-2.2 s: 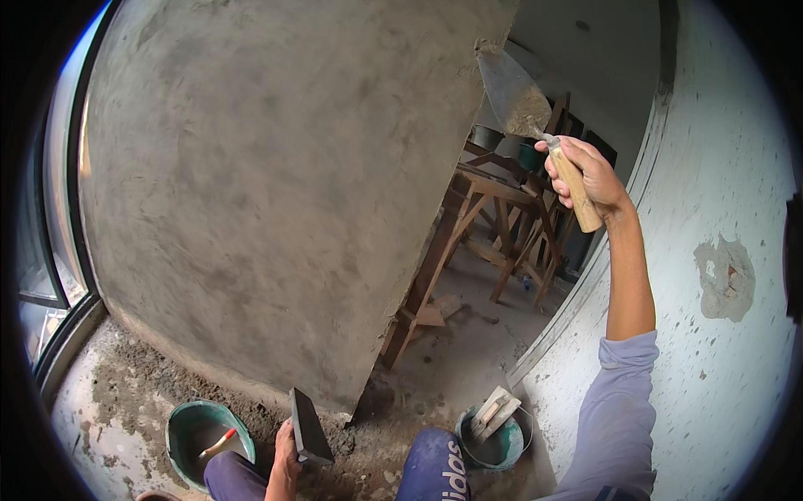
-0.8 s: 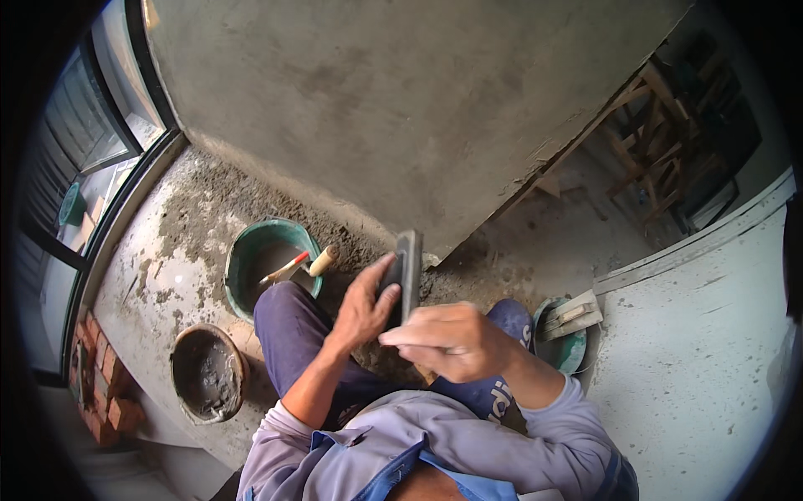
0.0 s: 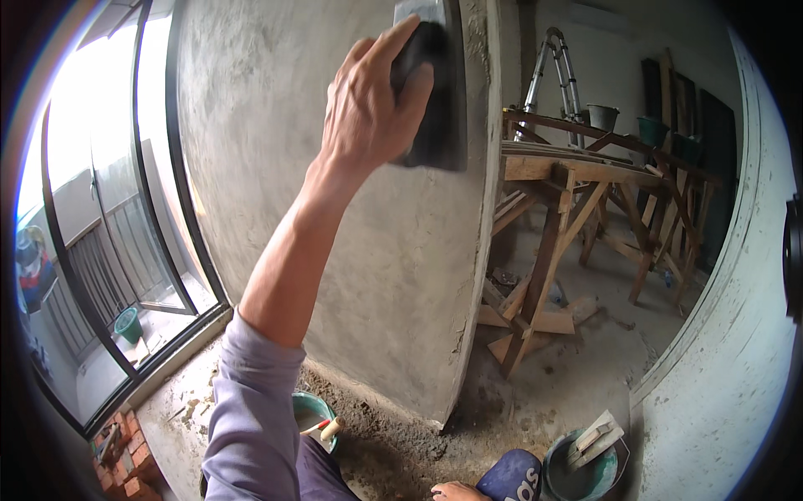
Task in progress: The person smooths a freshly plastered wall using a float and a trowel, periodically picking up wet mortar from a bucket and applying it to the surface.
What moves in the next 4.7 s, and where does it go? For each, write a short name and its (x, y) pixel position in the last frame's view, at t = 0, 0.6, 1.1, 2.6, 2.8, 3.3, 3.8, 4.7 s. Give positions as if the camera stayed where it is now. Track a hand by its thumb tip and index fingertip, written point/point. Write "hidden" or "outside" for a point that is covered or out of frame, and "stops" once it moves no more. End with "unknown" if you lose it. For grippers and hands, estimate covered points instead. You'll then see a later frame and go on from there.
black rectangular plastering float: (427, 90) (457, 153) (458, 72) (450, 73) (453, 136) (446, 64) (446, 283) (435, 358)
left hand: (425, 68)/(409, 22) (456, 158)/(455, 105) (459, 29)/outside (443, 21)/outside (465, 128)/(452, 80) (453, 32)/outside (448, 285)/(460, 239) (431, 360)/(439, 326)

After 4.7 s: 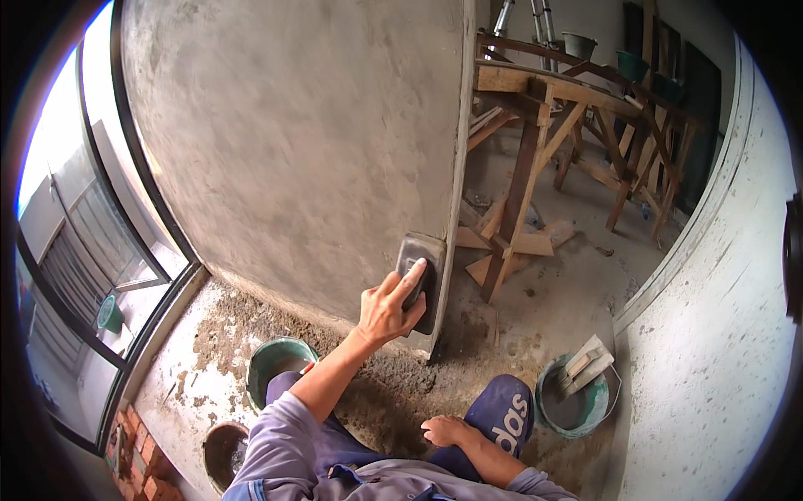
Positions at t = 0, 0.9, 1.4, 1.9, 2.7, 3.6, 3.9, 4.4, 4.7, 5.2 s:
black rectangular plastering float: (418, 283) (409, 345) (505, 165) (510, 21) (497, 181) (445, 218) (464, 52) (356, 320) (244, 404) (257, 469)
left hand: (414, 285)/(418, 247) (390, 356)/(384, 310) (407, 283)/(424, 260) (409, 387)/(419, 379) (418, 402)/(426, 392) (418, 423)/(427, 409) (419, 428)/(424, 419) (437, 439)/(437, 436) (440, 412)/(443, 408) (435, 387)/(439, 380)
right hand: (426, 435)/(425, 430) (431, 395)/(420, 393) (526, 193)/(550, 136) (515, 30)/outside (507, 183)/(523, 145) (485, 232)/(455, 188) (488, 75)/(465, 24) (352, 316)/(349, 298) (234, 393)/(238, 394) (246, 459)/(247, 460)

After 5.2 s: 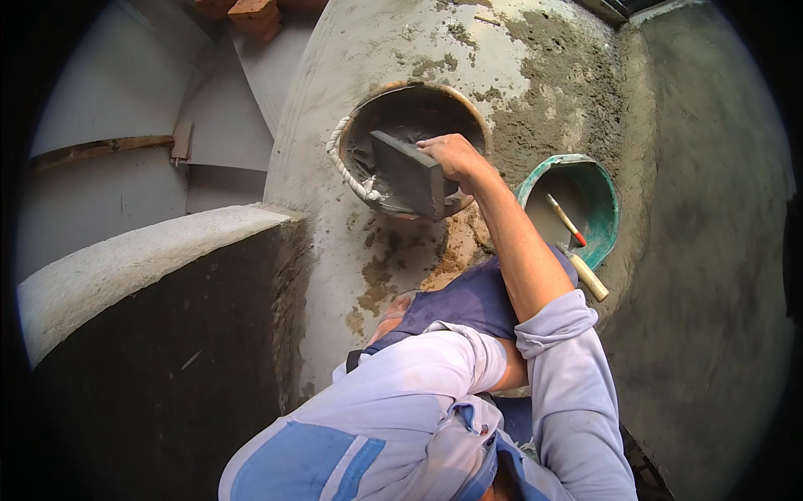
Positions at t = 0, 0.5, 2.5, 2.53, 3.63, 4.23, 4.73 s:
black rectangular plastering float: (409, 173) (417, 170) hidden hidden (701, 497) hidden (676, 469)
left hand: (549, 376)/(552, 373) (557, 371)/(562, 367) (505, 342)/(512, 336) (505, 342)/(512, 337) (510, 344)/(517, 338) (511, 346)/(520, 340) (542, 383)/(543, 377)

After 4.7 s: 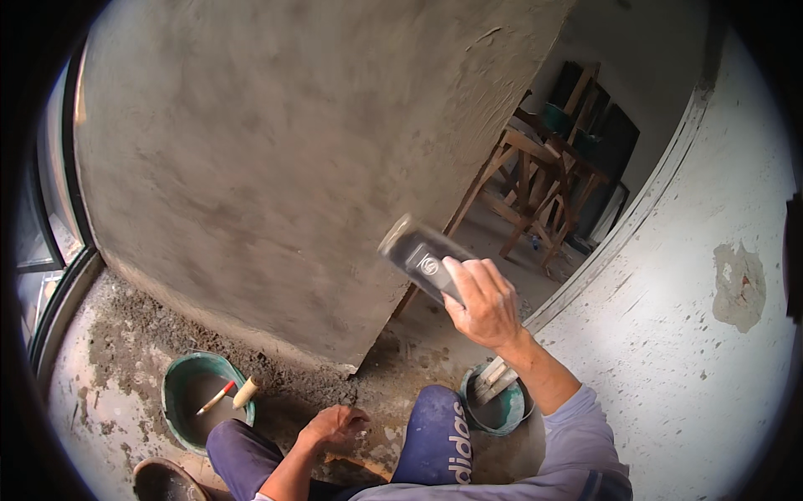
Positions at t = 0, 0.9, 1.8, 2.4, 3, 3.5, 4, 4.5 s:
black rectangular plastering float: (430, 262) (452, 140) (474, 8) (436, 82) (382, 273) (429, 130) (396, 114) (419, 136)
left hand: (366, 425)/(366, 419) (455, 144)/(466, 95) outside (442, 91)/(465, 48) (380, 264)/(394, 224) (430, 130)/(458, 90) (400, 129)/(421, 81) (415, 145)/(443, 107)
right hand: (455, 288)/(453, 252) (408, 372)/(421, 339) (358, 443)/(350, 430) (358, 442)/(350, 430) (353, 450)/(345, 440) (356, 448)/(353, 441) (362, 448)/(356, 438) (365, 451)/(358, 440)

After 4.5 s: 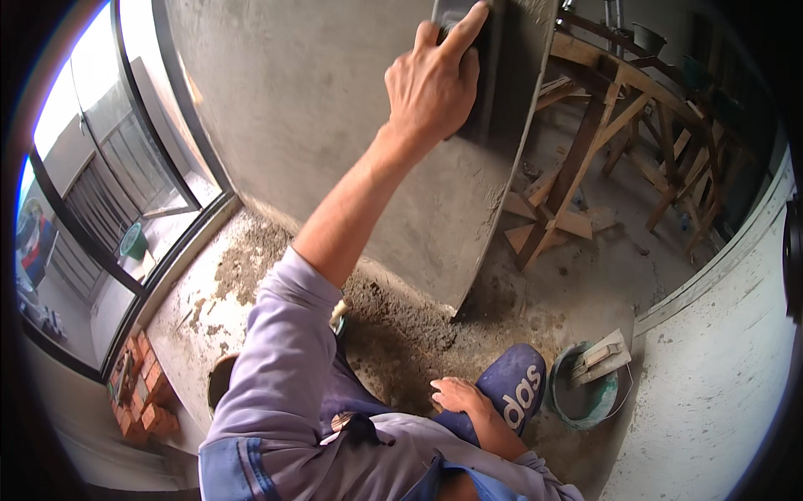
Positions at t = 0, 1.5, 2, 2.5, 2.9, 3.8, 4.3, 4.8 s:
black rectangular plastering float: (464, 63) (297, 305) (444, 129) (453, 130) (447, 53) (453, 179) (397, 10) outside
left hand: (465, 72)/(478, 29) (299, 296)/(299, 277) (441, 140)/(448, 97) (448, 130)/(458, 93) (458, 47)/(463, 6) (439, 173)/(445, 137) (410, 13)/outside outside
right hand: (433, 396)/(433, 385) (439, 381)/(439, 373) (419, 389)/(415, 384) (448, 384)/(443, 377) (453, 378)/(448, 371) (458, 367)/(447, 361) stops

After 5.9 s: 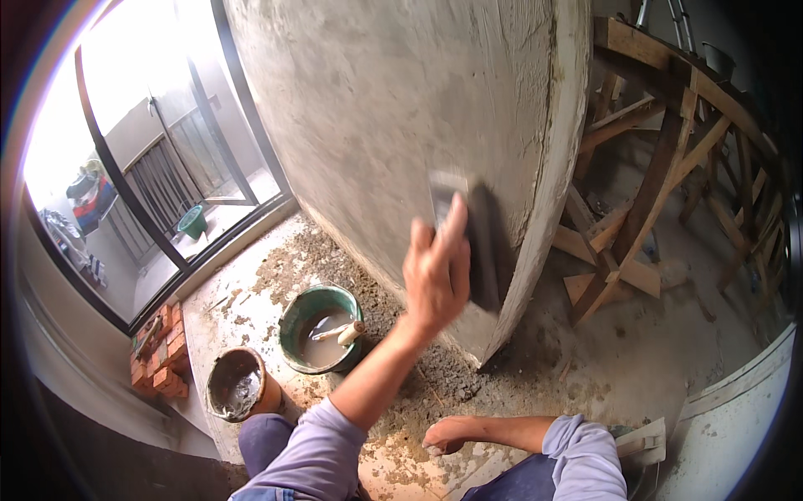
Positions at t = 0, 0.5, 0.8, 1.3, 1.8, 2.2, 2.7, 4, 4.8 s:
black rectangular plastering float: (458, 238) (397, 102) (386, 131) (373, 187) (351, 189) (350, 180) (364, 162) (404, 290) (235, 375)
left hand: (460, 229)/(460, 186) (395, 97)/(387, 58) (382, 116)/(370, 83) (360, 198)/(353, 158) (357, 161)/(355, 135) (363, 151)/(351, 137) (353, 132)/(342, 95) (400, 282)/(411, 253) (240, 369)/(250, 366)
right hand: (437, 451)/(437, 443) (433, 436)/(435, 428) (441, 445)/(440, 436) (446, 437)/(447, 427) (433, 425)/(436, 418) (437, 424)/(435, 417) (435, 424)/(436, 416) (448, 426)/(447, 415) (464, 429)/(462, 418)

